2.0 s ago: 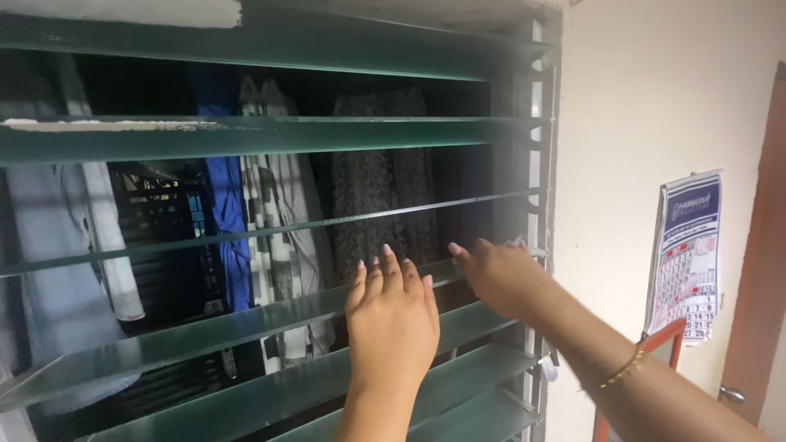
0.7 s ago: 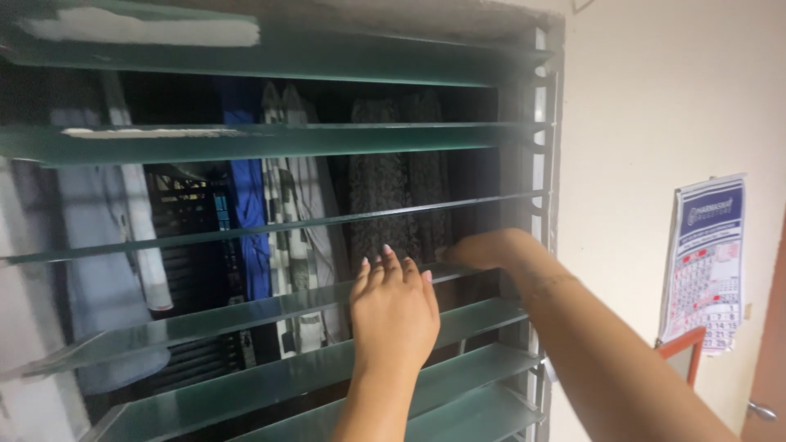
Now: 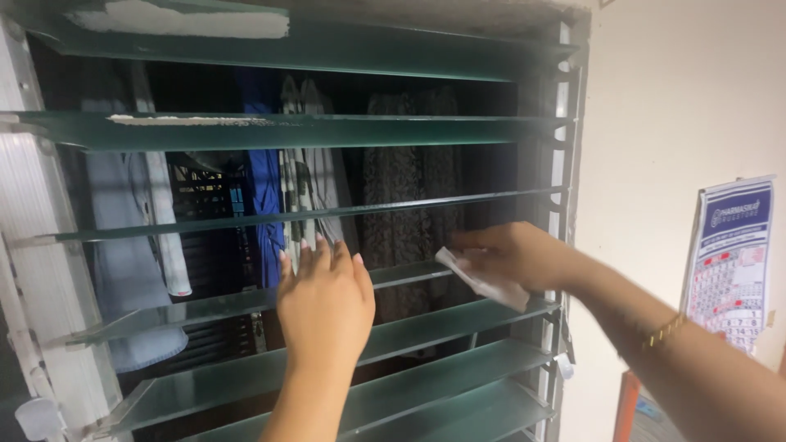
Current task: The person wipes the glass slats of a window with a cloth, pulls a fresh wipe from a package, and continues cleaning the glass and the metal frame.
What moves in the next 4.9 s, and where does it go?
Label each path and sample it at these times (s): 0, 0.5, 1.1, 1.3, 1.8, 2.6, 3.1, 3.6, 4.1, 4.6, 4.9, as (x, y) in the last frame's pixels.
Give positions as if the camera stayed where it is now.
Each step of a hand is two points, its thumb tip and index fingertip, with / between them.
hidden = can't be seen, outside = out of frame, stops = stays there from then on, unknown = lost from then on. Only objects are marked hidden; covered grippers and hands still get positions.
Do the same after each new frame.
white cleaning wipe: (484, 279) (435, 264) (485, 275) (444, 260) (473, 282) (480, 289) (456, 281) (434, 274) (427, 287) (422, 290) (415, 295)
left hand: (355, 257)/(339, 243) (352, 264)/(330, 247) (352, 268)/(330, 251) (352, 265)/(328, 247) (354, 268)/(331, 251) (353, 269)/(330, 253) (351, 269)/(329, 254) (351, 269)/(327, 253) stops
right hand: (456, 260)/(455, 247) (422, 250)/(434, 261) (458, 242)/(458, 257) (423, 236)/(451, 249) (444, 242)/(438, 263) (461, 264)/(470, 278) (372, 261)/(389, 268) (412, 266)/(425, 270) (405, 272)/(400, 274) (365, 269)/(377, 280) (383, 275)/(386, 276)

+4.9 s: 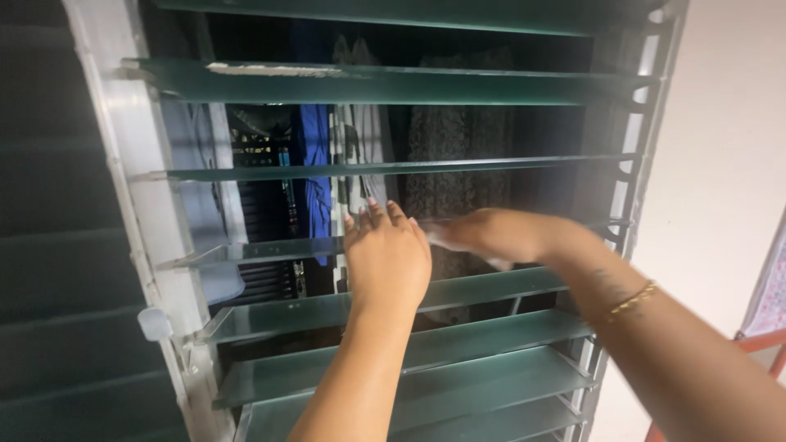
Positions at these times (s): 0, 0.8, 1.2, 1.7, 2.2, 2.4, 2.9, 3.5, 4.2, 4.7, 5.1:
white cleaning wipe: (473, 250) (486, 225) (466, 235) (479, 241) (417, 249) (432, 250) (395, 233) (439, 235) (435, 242) (484, 211) (469, 216)
left hand: (411, 220)/(386, 200) (343, 222)/(320, 201) (342, 223)/(319, 202) (338, 224)/(315, 202) (336, 227)/(311, 202) (337, 228)/(311, 204) (339, 227)/(312, 203) (338, 230)/(312, 206) (338, 227)/(318, 207) (433, 180)/(430, 183) (427, 210)/(429, 202)
right hand: (443, 228)/(442, 232) (462, 204)/(475, 214) (429, 214)/(444, 217) (443, 217)/(440, 225) (372, 217)/(378, 229) (400, 214)/(413, 239) (386, 216)/(413, 236) (440, 214)/(465, 238) (457, 232)/(437, 215) (502, 190)/(472, 182) (495, 177)/(464, 188)

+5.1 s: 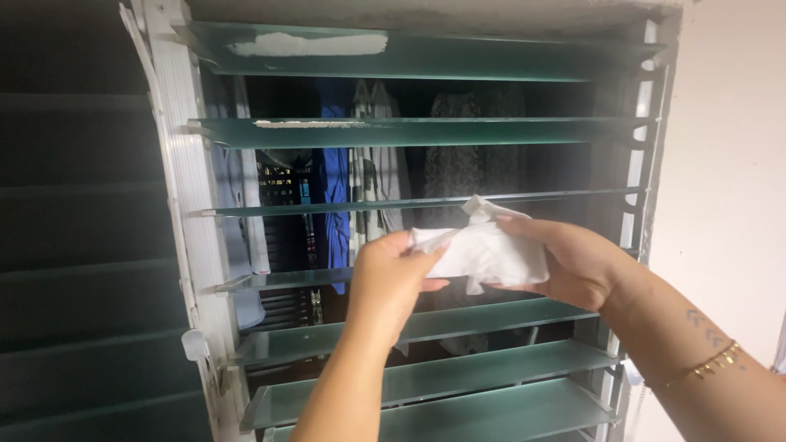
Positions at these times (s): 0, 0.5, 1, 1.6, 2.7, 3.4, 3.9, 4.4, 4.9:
white cleaning wipe: (481, 250) (459, 258) (476, 271) (442, 271) (478, 288) (460, 235) (394, 237) (406, 270) (392, 279)
left hand: (444, 246)/(445, 238) (399, 239)/(407, 241) (431, 256)/(440, 263) (406, 241)/(438, 245) (440, 251)/(457, 262) (394, 236)/(390, 207) (324, 240)/(328, 225) (330, 239)/(330, 233) (327, 238)/(329, 234)
right hand: (503, 216)/(476, 225) (512, 228)/(496, 232) (476, 240)/(464, 253) (463, 241)/(458, 250) (478, 234)/(496, 244) (466, 222)/(466, 222) (409, 231)/(409, 229) (420, 236)/(420, 253) (375, 263)/(391, 276)

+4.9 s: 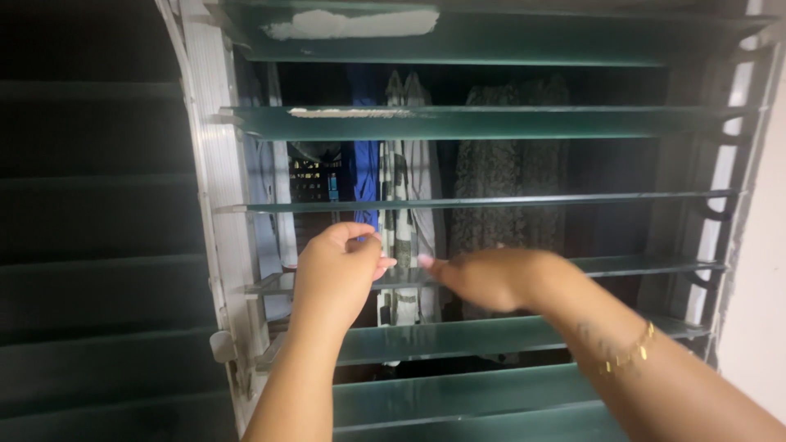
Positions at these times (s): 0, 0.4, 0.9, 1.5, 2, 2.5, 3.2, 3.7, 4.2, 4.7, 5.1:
white cleaning wipe: (442, 283) (428, 291) hidden hidden (388, 272) hidden hidden (386, 275) (340, 314) (327, 296) (319, 283)
left hand: (376, 236)/(377, 231) (346, 240)/(344, 219) (328, 253)/(312, 230) (291, 271)/(301, 218) (278, 263)/(292, 218) (292, 257)/(291, 224) (268, 271)/(282, 225) (262, 267)/(277, 223) (250, 273)/(271, 228) (228, 267)/(240, 240) (227, 269)/(206, 228)
right hand: (424, 265)/(438, 278) (418, 258)/(428, 279) (384, 241)/(402, 272) (410, 246)/(438, 279) (386, 247)/(392, 279) (349, 253)/(378, 271) (348, 240)/(377, 272) (361, 237)/(375, 275) (312, 261)/(313, 278) (244, 252)/(292, 292) (289, 249)/(326, 286)

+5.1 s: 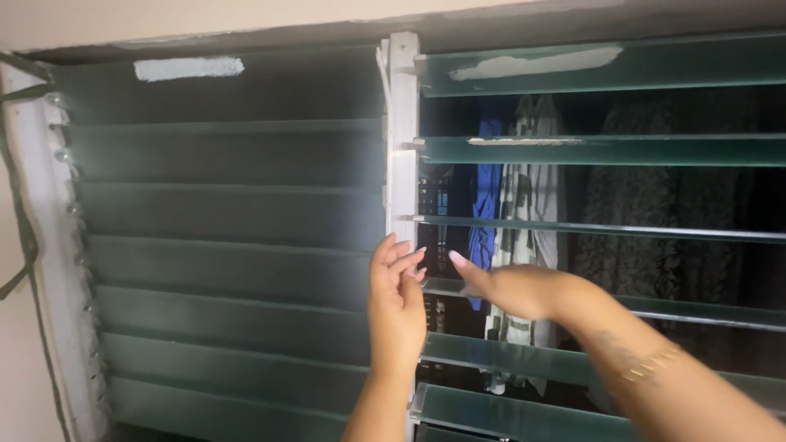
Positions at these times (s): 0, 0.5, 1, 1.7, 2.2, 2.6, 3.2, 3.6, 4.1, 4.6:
white cleaning wipe: (473, 292) (488, 310) (498, 319) (444, 300) (435, 304) (449, 294) (474, 277) (508, 301) (581, 296) (661, 290)
left hand: (406, 268)/(394, 234) (415, 272)/(398, 240) (417, 280)/(408, 248) (410, 280)/(399, 252) (412, 284)/(402, 256) (416, 285)/(410, 262) (423, 285)/(428, 273) (446, 279)/(441, 270) (581, 315)/(586, 285) (658, 328)/(658, 293)
right hand: (456, 259)/(474, 297) (466, 307)/(452, 279) (465, 288)/(471, 288) (437, 317)/(439, 282) (448, 322)/(443, 304) (428, 303)/(434, 294) (453, 291)/(468, 296) (507, 296)/(521, 293) (579, 307)/(590, 296) (645, 316)/(657, 303)

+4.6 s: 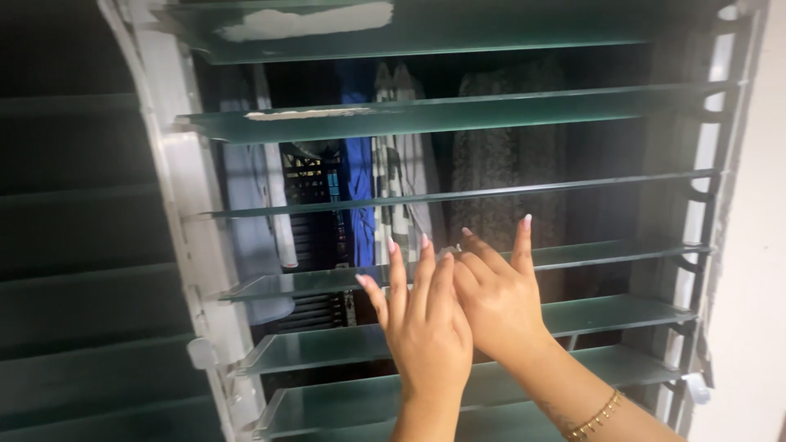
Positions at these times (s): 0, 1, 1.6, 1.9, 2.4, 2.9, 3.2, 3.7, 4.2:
white cleaning wipe: (452, 252) (530, 246) (591, 238) (619, 236) (641, 242) outside (649, 276) (610, 236) (626, 234)
left hand: (448, 290)/(446, 256) (558, 279)/(547, 248) (628, 274)/(611, 237) (655, 274)/(641, 232) (673, 275)/(662, 224) (624, 259)/(642, 215) (614, 249)/(597, 229) (608, 252)/(582, 223) (609, 253)/(580, 226)
right hand: (441, 279)/(450, 264) (543, 271)/(545, 247) (611, 266)/(608, 242) (644, 260)/(638, 238) (690, 264)/(679, 247) outside (628, 304)/(639, 275) (667, 251)/(628, 222) (660, 241)/(632, 217)

